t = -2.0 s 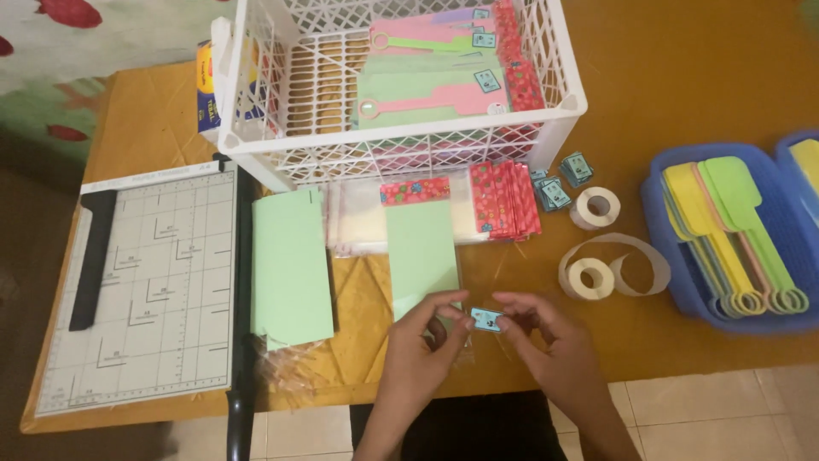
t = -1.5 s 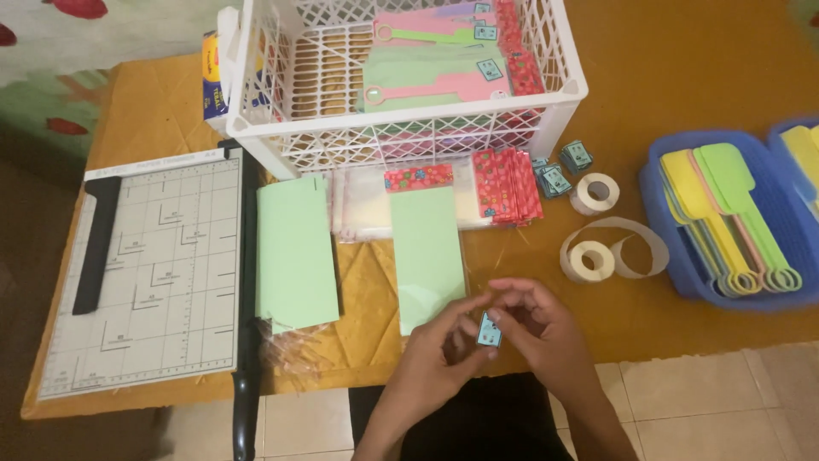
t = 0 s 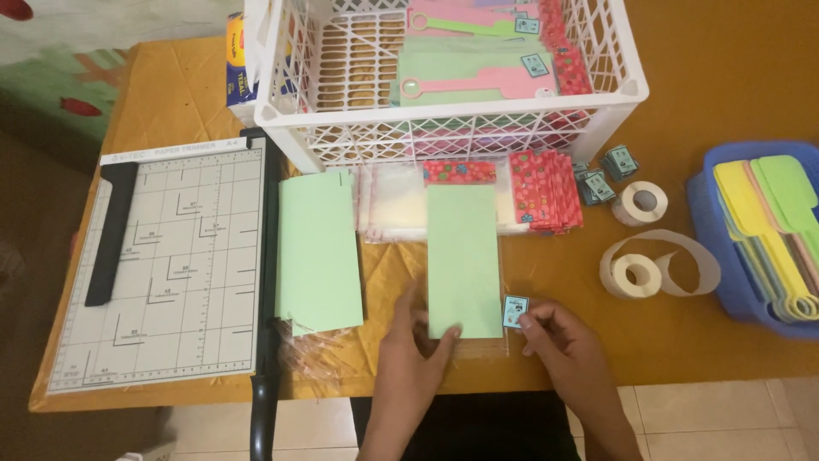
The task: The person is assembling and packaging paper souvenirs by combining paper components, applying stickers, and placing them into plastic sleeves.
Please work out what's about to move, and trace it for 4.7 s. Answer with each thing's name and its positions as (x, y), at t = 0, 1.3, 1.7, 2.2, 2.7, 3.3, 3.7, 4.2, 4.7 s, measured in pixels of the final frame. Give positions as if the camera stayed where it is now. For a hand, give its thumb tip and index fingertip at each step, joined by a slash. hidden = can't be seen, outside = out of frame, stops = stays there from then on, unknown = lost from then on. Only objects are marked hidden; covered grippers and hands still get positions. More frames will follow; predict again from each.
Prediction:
small blue label: (514, 311) (489, 355) (491, 352) (486, 358) (481, 364) (469, 361) (472, 363) (470, 355) (464, 349)
clear sleeve with red header and green card: (463, 256) (473, 264) (474, 267) (478, 266) (484, 270) (487, 272) (487, 269) (472, 265) (463, 265)
left hand: (458, 330)/(417, 274) (466, 335)/(433, 287) (465, 338)/(435, 290) (462, 335)/(438, 296) (462, 333)/(447, 309) (460, 332)/(448, 321) (478, 359)/(440, 297) (460, 349)/(432, 294) (455, 343)/(425, 290)
right hand: (526, 320)/(524, 334) (499, 363)/(504, 371) (501, 358)/(506, 371) (497, 363)/(502, 376) (491, 367)/(491, 379) (480, 366)/(483, 378) (484, 363)/(487, 380) (485, 361)/(491, 370) (480, 369)/(473, 350)

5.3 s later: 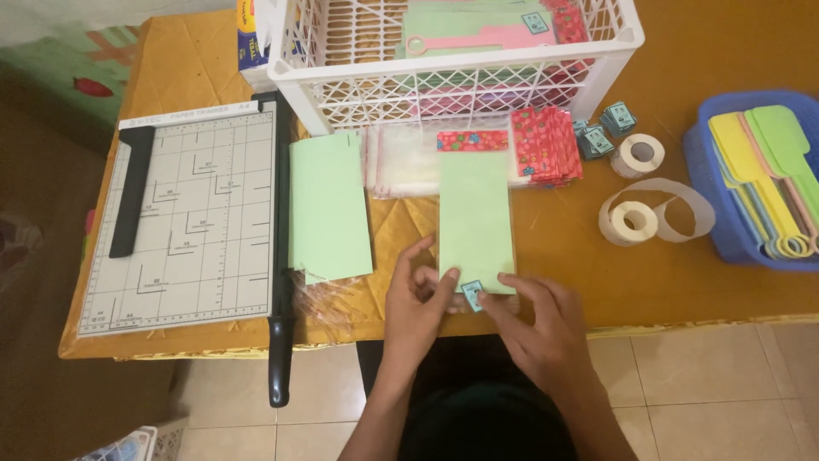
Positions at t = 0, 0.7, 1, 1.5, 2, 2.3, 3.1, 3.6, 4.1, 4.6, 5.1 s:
small blue label: (472, 296) (482, 293) (490, 283) (506, 275) (557, 252) (562, 236) (474, 291) (486, 290) (480, 296) (503, 284) (472, 303)
clear sleeve with red header and green card: (476, 218) (479, 217) (479, 218) (471, 225) (499, 236) (497, 244) (479, 221) (472, 219) (472, 229) (491, 213) (493, 236)
left hand: (456, 271)/(435, 236) (459, 270)/(439, 238) (465, 280)/(441, 242) (486, 293)/(429, 244) (490, 292)/(495, 291) (479, 279)/(479, 260) (448, 226)/(444, 218) (436, 223)/(434, 218) (436, 228)/(434, 221) (457, 243)/(456, 238) (447, 252)/(446, 242)
right hand: (499, 301)/(481, 293) (497, 301)/(490, 291) (505, 298)/(511, 289) (523, 292)/(540, 253) (574, 249)/(563, 257) (582, 228)/(574, 225) (550, 206)/(542, 191) (529, 230)/(528, 207) (507, 238)/(507, 223) (537, 229)/(536, 220) (547, 214)/(535, 213)

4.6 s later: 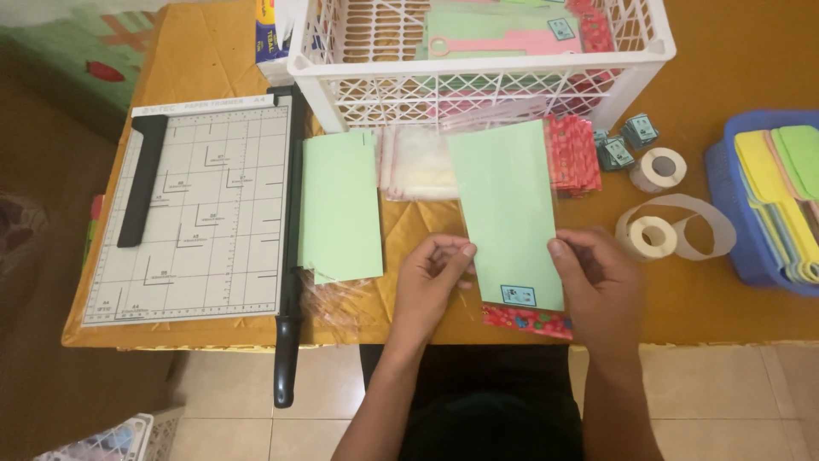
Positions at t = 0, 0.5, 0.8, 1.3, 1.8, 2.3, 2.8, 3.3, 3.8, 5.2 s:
small blue label: (518, 296) (484, 313) (459, 314) (453, 266) (436, 213) (456, 195) (482, 170) (486, 164) stops
clear sleeve with red header and green card: (509, 223) (510, 246) (511, 258) (526, 239) (506, 228) (497, 257) (495, 232) (496, 224) (489, 220) (489, 220)
left hand: (472, 251)/(471, 245) (462, 260)/(461, 249) (452, 263)/(454, 246) (418, 258)/(414, 230) (457, 258)/(434, 217) (440, 236)/(442, 226) (465, 243)/(462, 223) (466, 244)/(454, 215) (457, 241)/(446, 222) (570, 225)/(571, 202)
right hand: (556, 242)/(555, 233) (566, 226)/(553, 225) (580, 226)/(572, 229) (610, 233)/(604, 221) (562, 267)/(588, 237) (590, 277)/(575, 267) (535, 277)/(537, 259) (542, 267)/(542, 250) (551, 258)/(549, 248) (624, 252)/(630, 230)

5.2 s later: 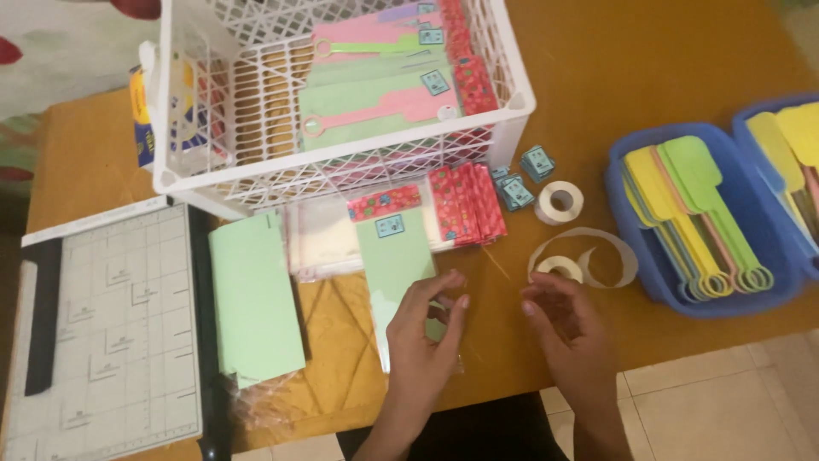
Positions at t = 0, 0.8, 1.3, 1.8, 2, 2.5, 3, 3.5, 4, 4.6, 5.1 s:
yellow spatula: (672, 218) (672, 218) (672, 218) (672, 218) (672, 218) (667, 211) (668, 215) (661, 212) (519, 262) (432, 300) (418, 302)
left hand: (462, 300)/(459, 276) (603, 275)/(604, 248) (656, 269)/(660, 243) (698, 254)/(700, 227) (711, 247)/(716, 226) (696, 235)/(697, 214) (683, 245)/(688, 225) (650, 254)/(655, 229) (525, 274)/(525, 273) (423, 307)/(426, 316) (403, 312)/(408, 314)
right hand: (528, 306)/(532, 281) (638, 295)/(650, 266) (699, 288)/(715, 261) (734, 265)/(773, 240) (713, 269)/(750, 242) (709, 262)/(732, 231) (709, 274)/(739, 244) (706, 279)/(727, 256) (570, 323)/(581, 297) (488, 370)/(483, 342) (465, 394)/(458, 338)

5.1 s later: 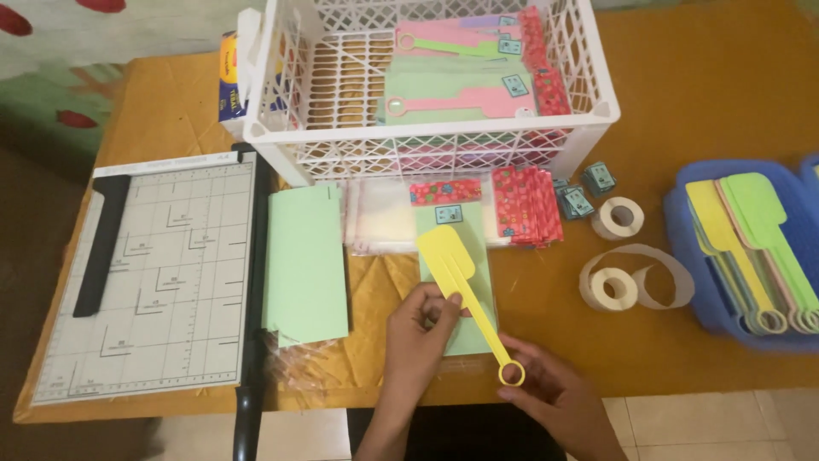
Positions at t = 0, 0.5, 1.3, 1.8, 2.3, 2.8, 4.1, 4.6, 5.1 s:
small blue label: (448, 214) (448, 214) (448, 214) (454, 207) (413, 209) (396, 194) (395, 195) (398, 211) (400, 212)
clear sleeve with red header and green card: (454, 273) (454, 273) (454, 273) (454, 267) (435, 268) (418, 255) (418, 258) (420, 267) (420, 265)
yellow spatula: (465, 295) (469, 289) (501, 273) (498, 286) (505, 294) (491, 344) (490, 366) (483, 354) (472, 363)
left hand: (457, 297)/(461, 301) (458, 294)/(462, 296) (461, 316)/(409, 305) (445, 312)/(417, 306) (445, 308)/(420, 333) (423, 295)/(424, 301) (413, 296)/(416, 306) (437, 330)/(430, 300) (434, 327)/(429, 301)
right hand: (501, 393)/(499, 337) (498, 398)/(502, 338) (525, 375)/(527, 354) (527, 392)/(527, 369) (530, 402)/(533, 376) (546, 450)/(542, 425) outside/(536, 446) outside/(520, 415) outside/(496, 432)

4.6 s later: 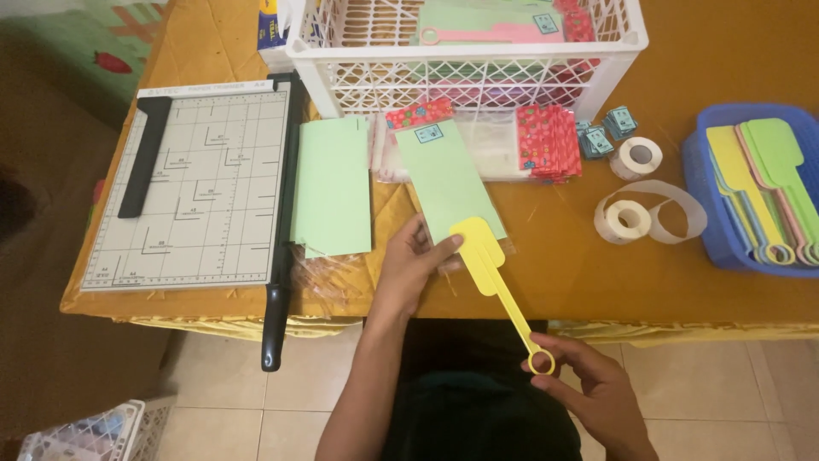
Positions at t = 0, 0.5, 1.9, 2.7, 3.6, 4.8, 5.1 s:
small blue label: (429, 133) (430, 136) (429, 136) (445, 151) (457, 164) (466, 181) (466, 182)
clear sleeve with red header and green card: (447, 184) (447, 183) (446, 183) (461, 202) (469, 220) (482, 245) (481, 246)
yellow spatula: (498, 284) (488, 286) (501, 305) (478, 255) (477, 239) (479, 260) (474, 254)
left hand: (461, 238)/(454, 217) (458, 237)/(453, 218) (444, 222)/(450, 220) (465, 250)/(462, 226) (467, 267)/(461, 230) (464, 226)/(460, 193) (466, 228)/(459, 192)
right hand: (533, 378)/(531, 336) (513, 382)/(509, 340) (538, 408)/(531, 364) (501, 342)/(500, 306) (492, 322)/(495, 291) (508, 349)/(516, 334) (501, 343)/(512, 329)

